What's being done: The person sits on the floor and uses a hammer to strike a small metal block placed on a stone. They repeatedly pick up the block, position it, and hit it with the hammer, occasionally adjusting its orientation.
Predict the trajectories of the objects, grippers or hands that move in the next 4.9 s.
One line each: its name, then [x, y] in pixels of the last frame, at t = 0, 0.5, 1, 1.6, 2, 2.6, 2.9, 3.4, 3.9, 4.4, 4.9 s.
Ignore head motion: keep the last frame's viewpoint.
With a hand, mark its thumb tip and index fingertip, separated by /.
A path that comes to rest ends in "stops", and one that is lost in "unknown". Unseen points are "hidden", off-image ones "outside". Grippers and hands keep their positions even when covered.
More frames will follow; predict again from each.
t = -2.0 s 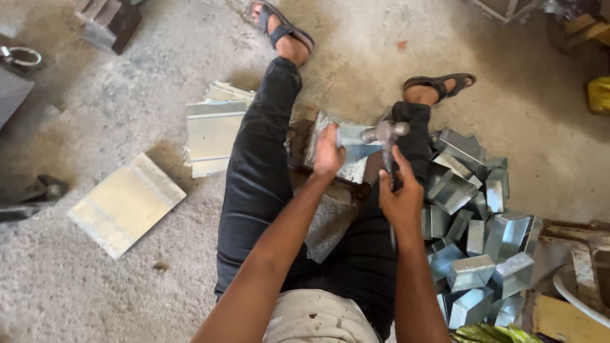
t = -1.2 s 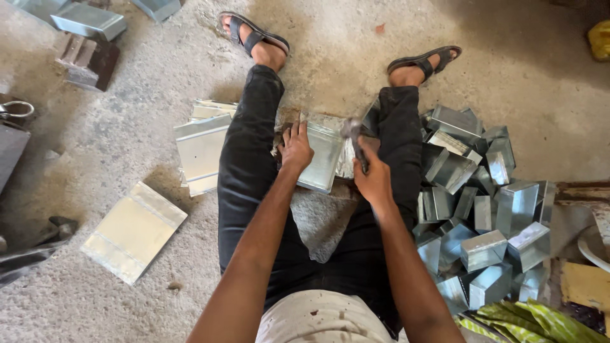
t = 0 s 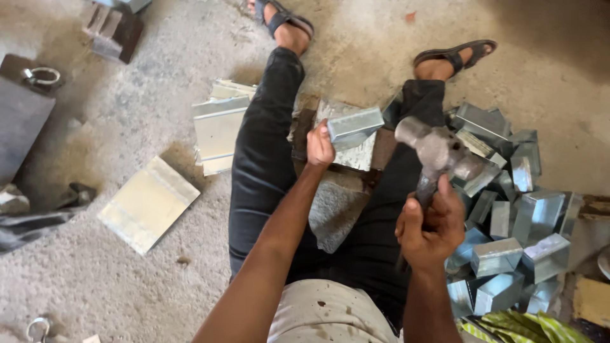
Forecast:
ball-peen hammer: [431, 173] [366, 188] [374, 174] [377, 174] [380, 155] [403, 167] [473, 144] [418, 144] [379, 196] [349, 136] [345, 133]
folded sheet-metal box: [355, 129] [359, 133] [327, 128] [333, 151] [331, 152] [342, 138] [342, 138] [340, 142] [333, 134] [354, 137] [358, 138]
left hand: [324, 132]/[326, 121] [328, 130]/[335, 125] [347, 136]/[340, 117] [346, 137]/[363, 130] [344, 137]/[363, 129] [357, 138]/[361, 128] [356, 137]/[357, 131] [357, 137]/[357, 135] [343, 135]/[346, 120] [335, 143]/[332, 125] [336, 143]/[335, 129]
right hand: [415, 204]/[442, 180] [363, 207]/[373, 183] [369, 186]/[380, 168] [371, 186]/[383, 167] [376, 167]/[385, 143] [396, 186]/[412, 164] [447, 168]/[479, 145] [408, 163]/[428, 139] [373, 213]/[384, 192] [345, 161]/[358, 132] [339, 156]/[348, 124]

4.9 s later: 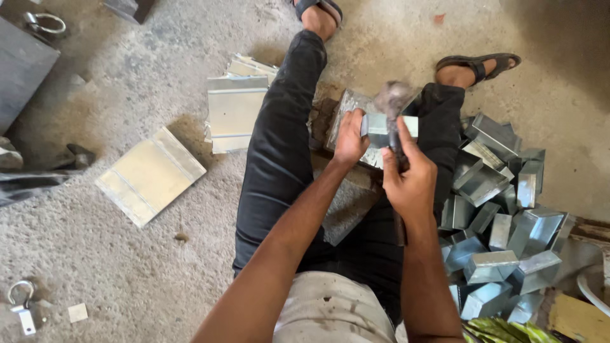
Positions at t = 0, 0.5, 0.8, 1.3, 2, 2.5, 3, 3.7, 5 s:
ball-peen hammer: [394, 126] [429, 140] [455, 140] [411, 147] [401, 168] [395, 186] [501, 189] [399, 166] [390, 165]
folded sheet-metal box: [386, 131] [381, 136] [351, 112] [332, 140] [346, 143] [363, 91] [377, 117] [385, 120] [344, 148]
left hand: [362, 132]/[364, 118] [360, 138]/[360, 115] [336, 104]/[330, 76] [328, 120]/[331, 92] [363, 121]/[360, 101] [374, 99]/[373, 99] [349, 111]/[355, 107] [361, 108]/[364, 106] [336, 147]/[327, 125]
right hand: [382, 148]/[400, 117] [417, 161]/[438, 139] [433, 165]/[458, 144] [399, 155]/[413, 134] [391, 178]/[407, 161] [383, 202]/[396, 184] [454, 213]/[516, 204] [393, 185]/[408, 162] [378, 179]/[395, 162]

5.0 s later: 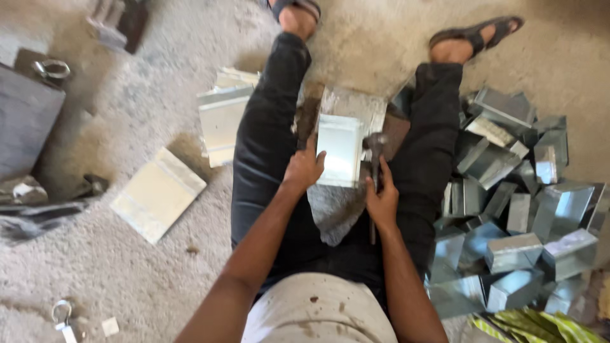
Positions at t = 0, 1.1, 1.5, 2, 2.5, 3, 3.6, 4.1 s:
ball-peen hammer: [376, 162] [381, 170] [381, 170] [381, 170] [381, 170] [370, 166] [402, 151] [383, 148]
folded sheet-metal box: [338, 151] hidden hidden outside stops
folded sheet-metal box: hidden hidden hidden [414, 159] [387, 157] [340, 132] [329, 145] [331, 145]
left hand: [323, 152]/[312, 132] [319, 161]/[322, 155] [327, 164]/[332, 163] [307, 149]/[314, 148] [363, 161]/[345, 143] [318, 124]/[310, 113] [338, 128]/[360, 114] [341, 127]/[358, 112]
right hand: [368, 178]/[383, 157] [467, 210]/[472, 210] [446, 221]/[454, 231] [387, 186]/[386, 176] [369, 194]/[406, 169] [365, 192]/[358, 188] [382, 191]/[392, 177] [379, 188]/[390, 167]

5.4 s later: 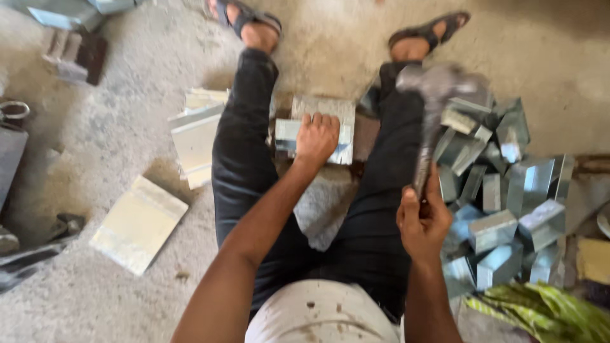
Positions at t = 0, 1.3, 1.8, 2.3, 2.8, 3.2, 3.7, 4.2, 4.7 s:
ball-peen hammer: [432, 119] [286, 130] [271, 139] [289, 148] [356, 149] [342, 151] [325, 136] [350, 144] [349, 156]
folded sheet-metal box: [313, 140] [343, 118] [341, 120] [342, 120] [290, 128] [314, 94] [316, 94] [319, 100] [315, 124]
left hand: [332, 127]/[329, 127] [321, 131]/[316, 112] [321, 131]/[317, 116] [320, 132]/[315, 113] [323, 120]/[327, 121] [314, 117]/[315, 93] [321, 119]/[313, 96] [317, 120]/[313, 97] [320, 147]/[335, 122]
right hand: [407, 191]/[428, 164] [361, 184]/[371, 161] [350, 177]/[353, 153] [356, 181]/[359, 156] [380, 201]/[391, 183] [359, 191]/[367, 174] [356, 176]/[361, 158] [365, 188]/[373, 173] [356, 195]/[366, 175]

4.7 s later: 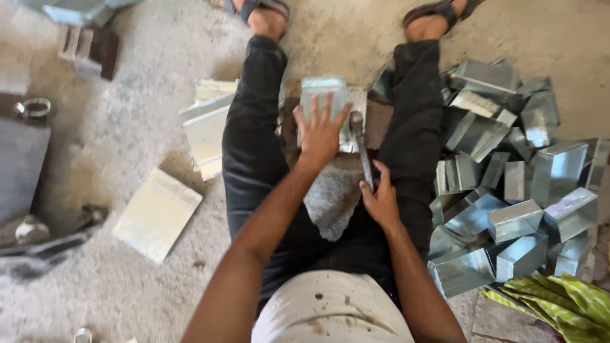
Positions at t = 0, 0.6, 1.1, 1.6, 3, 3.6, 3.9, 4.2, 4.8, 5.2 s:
ball-peen hammer: [362, 145] [376, 139] [363, 141] [362, 165] [427, 165] [359, 139] [372, 158] [365, 158] [361, 152] [359, 144]
folded sheet-metal box: [323, 107] [312, 106] [315, 106] [312, 109] [354, 98] [352, 96] [311, 102] [324, 143] [316, 143] [315, 144]
left hand: [327, 131]/[345, 105] [295, 125]/[298, 111] [334, 135]/[326, 125] [338, 111]/[324, 114] [319, 97]/[325, 113] [317, 96]/[322, 112] [345, 110]/[336, 113] [331, 116]/[316, 92] [300, 130]/[294, 101] [298, 133]/[293, 101]
right hand: [362, 182]/[374, 162] [365, 170]/[369, 163] [360, 159]/[368, 142] [357, 185]/[362, 170] [400, 209]/[407, 165] [367, 173]/[368, 149] [367, 185]/[371, 166] [358, 181]/[370, 159] [357, 174]/[366, 151] [357, 167]/[368, 142]

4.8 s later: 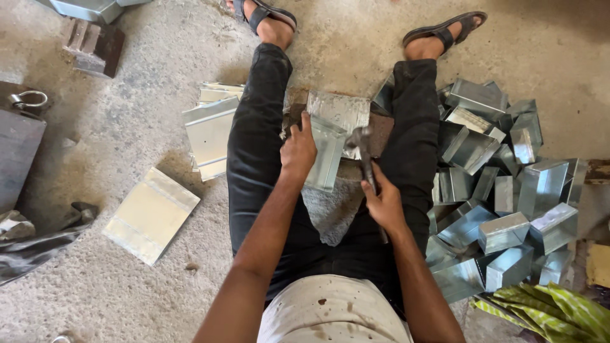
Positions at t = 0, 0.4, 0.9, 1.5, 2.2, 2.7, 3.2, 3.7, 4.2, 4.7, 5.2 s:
ball-peen hammer: [366, 160] [364, 152] [374, 155] [367, 158] [381, 160] [414, 173] [357, 140] [360, 141] [403, 129] [402, 119] [399, 148]
folded sheet-metal box: [322, 152] [321, 154] [321, 154] [316, 151] [335, 136] [362, 134] [364, 136] [359, 135] [322, 139] [324, 140] [342, 122]
left hand: [307, 140]/[301, 113] [305, 144]/[300, 113] [305, 145]/[299, 117] [298, 144]/[289, 125] [309, 137]/[303, 120] [335, 143]/[335, 124] [341, 143]/[340, 123] [340, 144]/[340, 125] [342, 132]/[346, 121] [339, 127]/[340, 125] [327, 128]/[327, 114]
right hand: [363, 181]/[371, 160] [363, 175]/[372, 150] [371, 179]/[380, 160] [359, 183]/[374, 161] [370, 176]/[381, 160] [389, 198]/[426, 178] [351, 163]/[361, 125] [354, 163]/[365, 127] [401, 152]/[414, 122] [399, 139]/[410, 113] [395, 165]/[407, 139]

